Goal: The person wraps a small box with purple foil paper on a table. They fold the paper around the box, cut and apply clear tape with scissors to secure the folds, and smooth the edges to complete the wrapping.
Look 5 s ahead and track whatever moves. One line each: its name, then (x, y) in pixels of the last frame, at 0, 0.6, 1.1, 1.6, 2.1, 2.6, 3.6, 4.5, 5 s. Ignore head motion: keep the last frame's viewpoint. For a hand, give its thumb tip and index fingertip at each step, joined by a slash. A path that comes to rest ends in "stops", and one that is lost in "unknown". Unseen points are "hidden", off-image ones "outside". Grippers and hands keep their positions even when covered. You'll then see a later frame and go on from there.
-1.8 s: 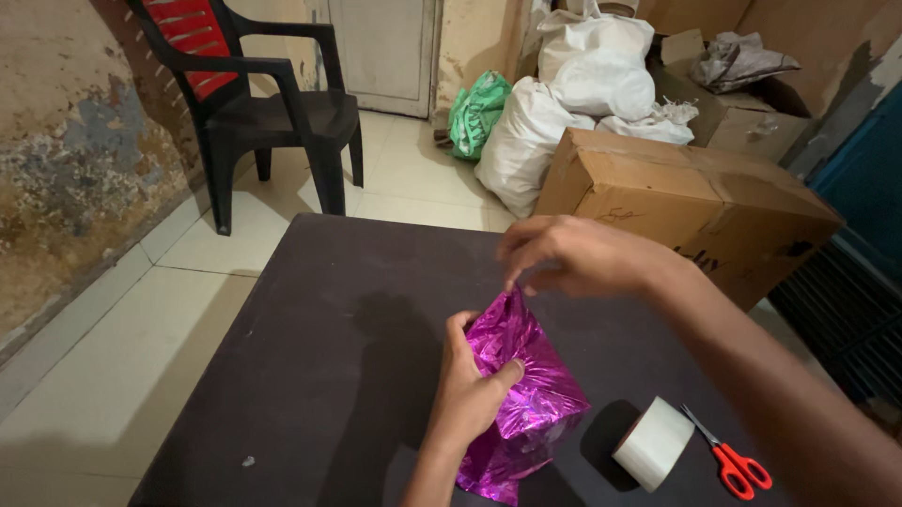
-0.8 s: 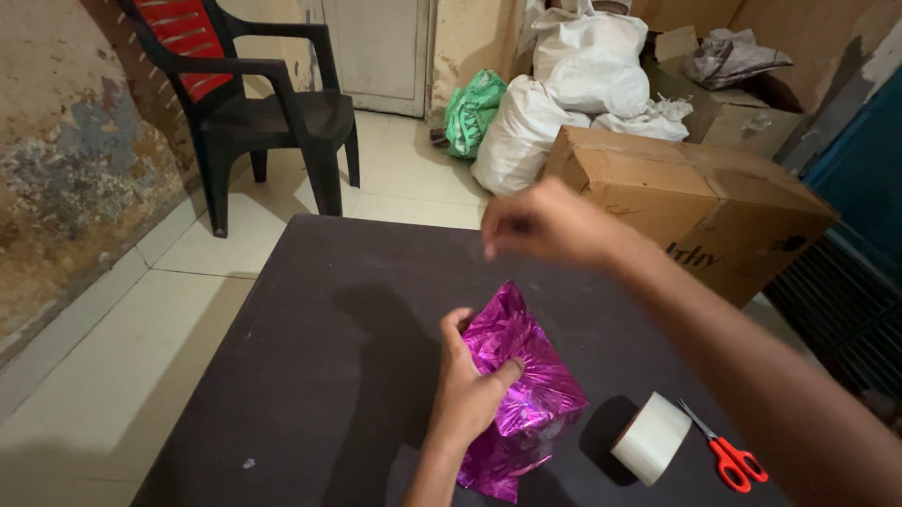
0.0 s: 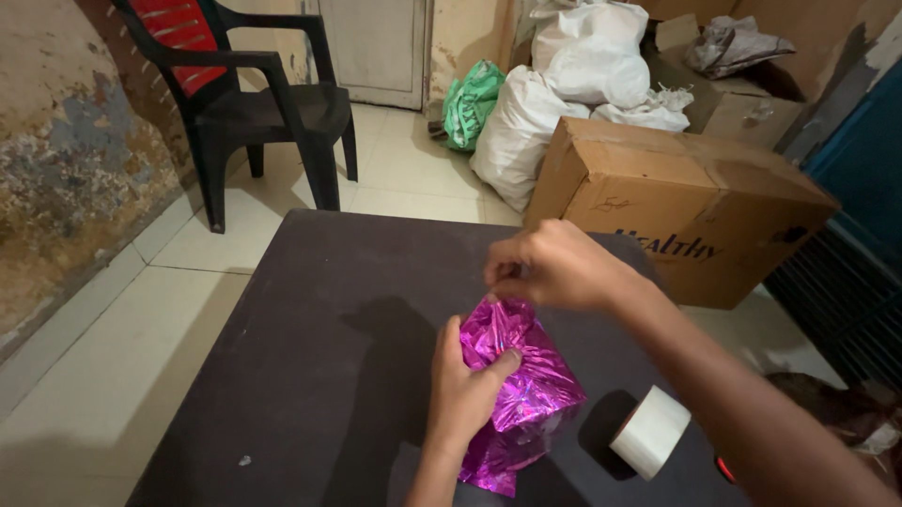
box wrapped in purple foil: (517, 392) (506, 383) (506, 382) (514, 382) (534, 384) stops
roll of clear tape: (651, 432) (651, 432) (651, 432) (641, 424) (684, 409) (654, 408) (655, 453) (682, 434) (686, 473)
red-handled scissors: (723, 466) (723, 466) (723, 466) (723, 466) (723, 466) (723, 466) (723, 466) (718, 432) (713, 446)
left hand: (517, 353)/(481, 322) (509, 353)/(484, 321) (514, 350)/(486, 311) (525, 346)/(480, 304) (541, 328)/(489, 285) (700, 440)/(693, 372) (625, 415)/(641, 405) (701, 365)/(732, 357) (710, 408)/(728, 399)
right hand: (499, 294)/(495, 281) (533, 385)/(548, 330) (555, 384)/(554, 325) (687, 446)/(665, 439) (740, 429)/(714, 417) (667, 444)/(652, 423) (662, 502)/(667, 486) (739, 435)/(721, 429) (739, 462)/(739, 457)

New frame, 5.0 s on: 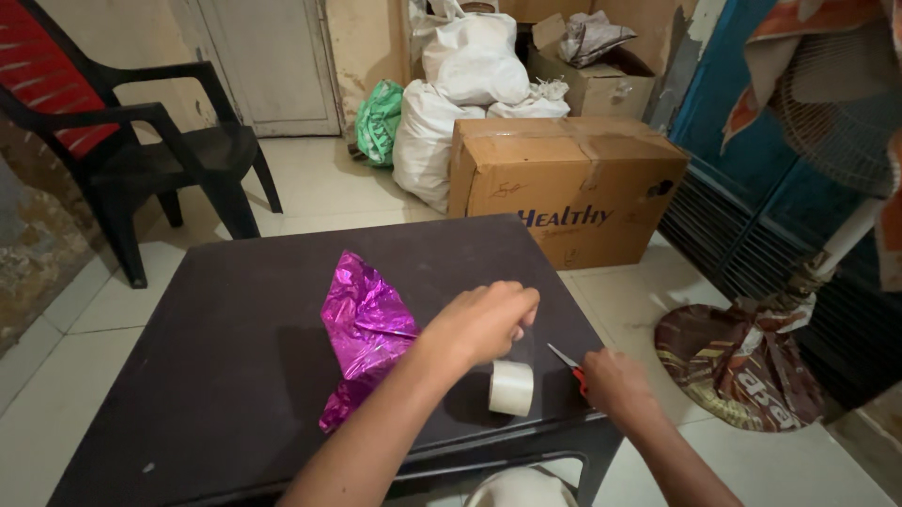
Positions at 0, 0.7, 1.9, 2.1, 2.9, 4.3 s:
roll of clear tape: (512, 387) (503, 403) (498, 399) (503, 396) (505, 358) (507, 360)
red-handled scissors: (579, 373) (578, 424) (553, 411) (551, 409) (572, 364) (570, 382)
left hand: (513, 330)/(521, 320) (518, 360)/(521, 347) (513, 356)/(518, 348) (510, 351)/(520, 345) (518, 306)/(529, 304) (492, 333)/(495, 329)
right hand: (595, 380)/(597, 377) (598, 454)/(582, 432) (577, 429)/(564, 419) (565, 440)/(553, 395) (559, 387)/(579, 343) (502, 377)/(504, 365)

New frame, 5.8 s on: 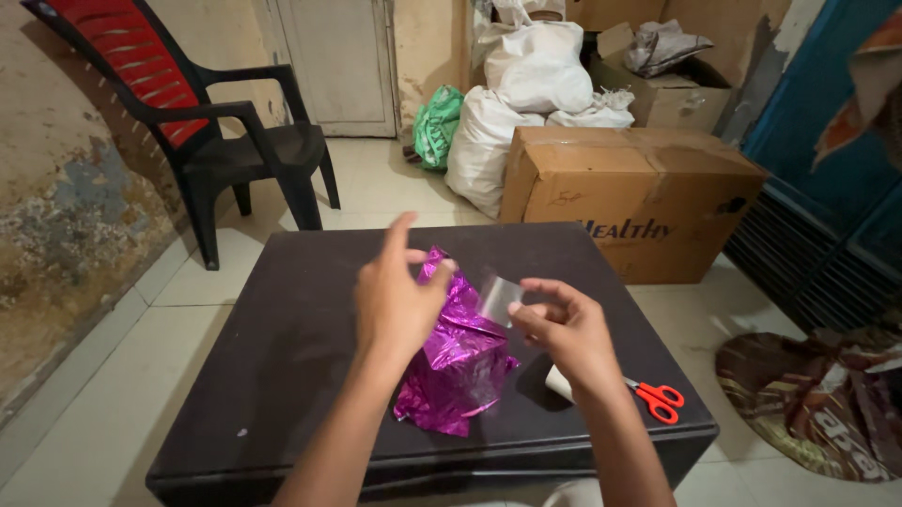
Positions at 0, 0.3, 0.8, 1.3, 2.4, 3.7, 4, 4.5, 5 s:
strip of clear tape: (498, 300) (490, 301) (466, 286) (454, 299) (457, 298) (463, 332) (466, 333) hidden hidden
left hand: (443, 261)/(412, 221) (447, 301)/(426, 324) (443, 318)/(434, 320) (439, 321)/(411, 321) stops
right hand: (514, 309)/(523, 286) (515, 301)/(515, 284) (483, 280)/(491, 260) (463, 290)/(474, 270) (470, 287)/(491, 259) (470, 329)/(491, 308) (476, 337)/(521, 306) (511, 327)/(509, 312) (502, 355)/(491, 338)

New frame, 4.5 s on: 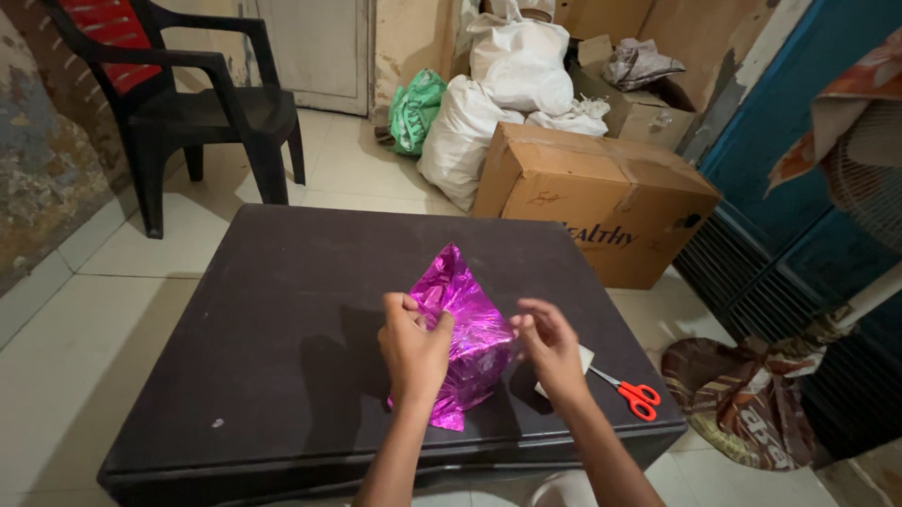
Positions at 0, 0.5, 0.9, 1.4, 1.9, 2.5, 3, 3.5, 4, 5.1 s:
left hand: (447, 311)/(417, 310) (446, 310)/(417, 310) (445, 310)/(418, 307) (428, 302)/(400, 302) (457, 293)/(429, 280) (453, 296)/(427, 278) (435, 284)/(426, 276) (440, 284)/(434, 276) (451, 262)/(452, 258) (461, 297)/(449, 270)
right hand: (520, 320)/(516, 306) (513, 347)/(504, 330) (462, 324)/(459, 309) (469, 302)/(464, 287) (449, 259)/(431, 228) (440, 250)/(423, 235) (424, 258)/(403, 253) (463, 300)/(454, 251) (452, 293)/(449, 260) (465, 281)/(463, 253)

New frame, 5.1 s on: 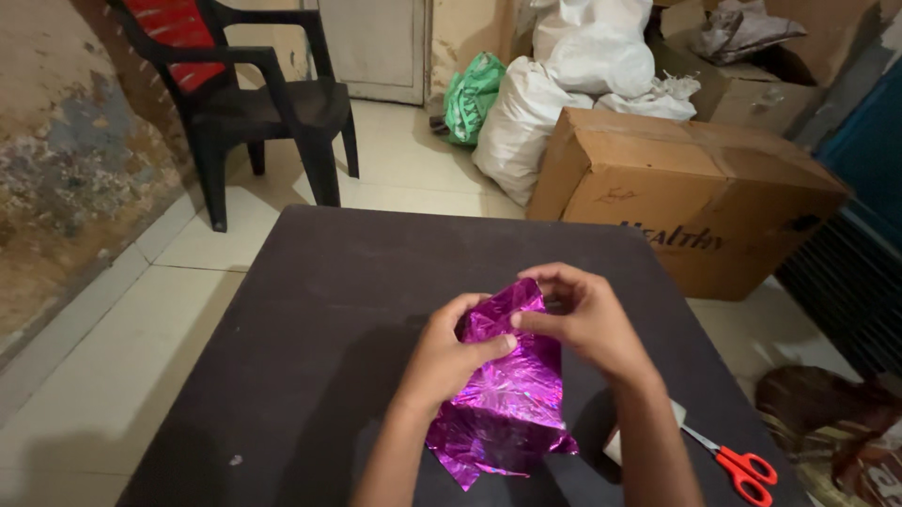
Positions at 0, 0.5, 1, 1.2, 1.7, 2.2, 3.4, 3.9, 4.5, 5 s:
left hand: (512, 343)/(499, 304) (518, 335)/(513, 310) (517, 338)/(511, 308) (517, 339)/(511, 311) (521, 337)/(508, 312) (512, 331)/(514, 312) (484, 331)/(489, 316) (483, 332)/(490, 321) (483, 332)/(490, 315) (494, 350)/(484, 336)
right hand: (517, 321)/(518, 283) (534, 304)/(529, 263) (530, 302)/(528, 251) (527, 296)/(524, 258) (535, 290)/(536, 264) (527, 288)/(535, 263) (536, 334)/(537, 327) (547, 337)/(539, 330) (539, 345)/(533, 326) (539, 338)/(535, 324)

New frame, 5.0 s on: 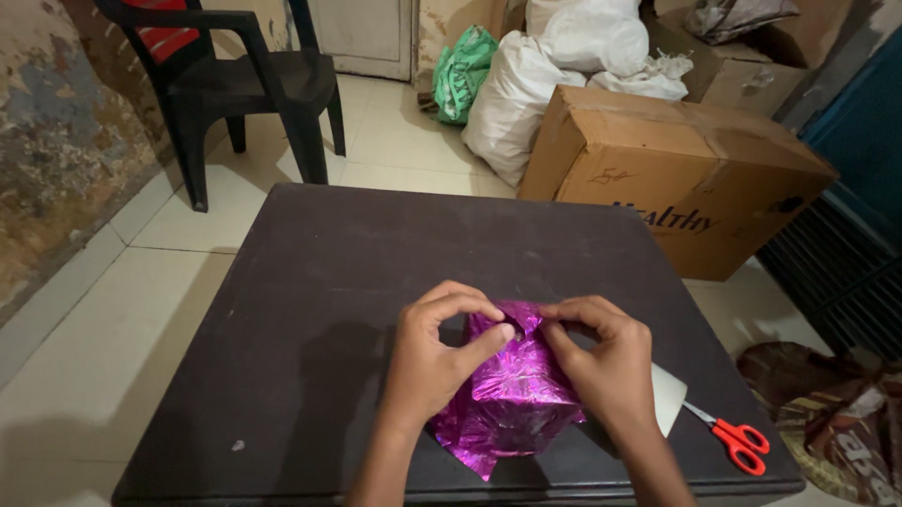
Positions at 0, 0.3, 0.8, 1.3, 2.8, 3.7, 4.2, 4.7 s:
left hand: (504, 335)/(494, 321) (527, 349)/(512, 322) (497, 318)/(490, 308) (513, 323)/(503, 305) (519, 328)/(517, 314) (502, 331)/(500, 316) (486, 315)/(503, 304) (499, 316)/(503, 302)
right hand: (547, 322)/(543, 308) (548, 325)/(543, 311) (546, 326)/(543, 309) (532, 335)/(543, 314) (535, 325)/(538, 312) (535, 321)/(540, 311) (539, 318)/(534, 307) (551, 328)/(532, 309)

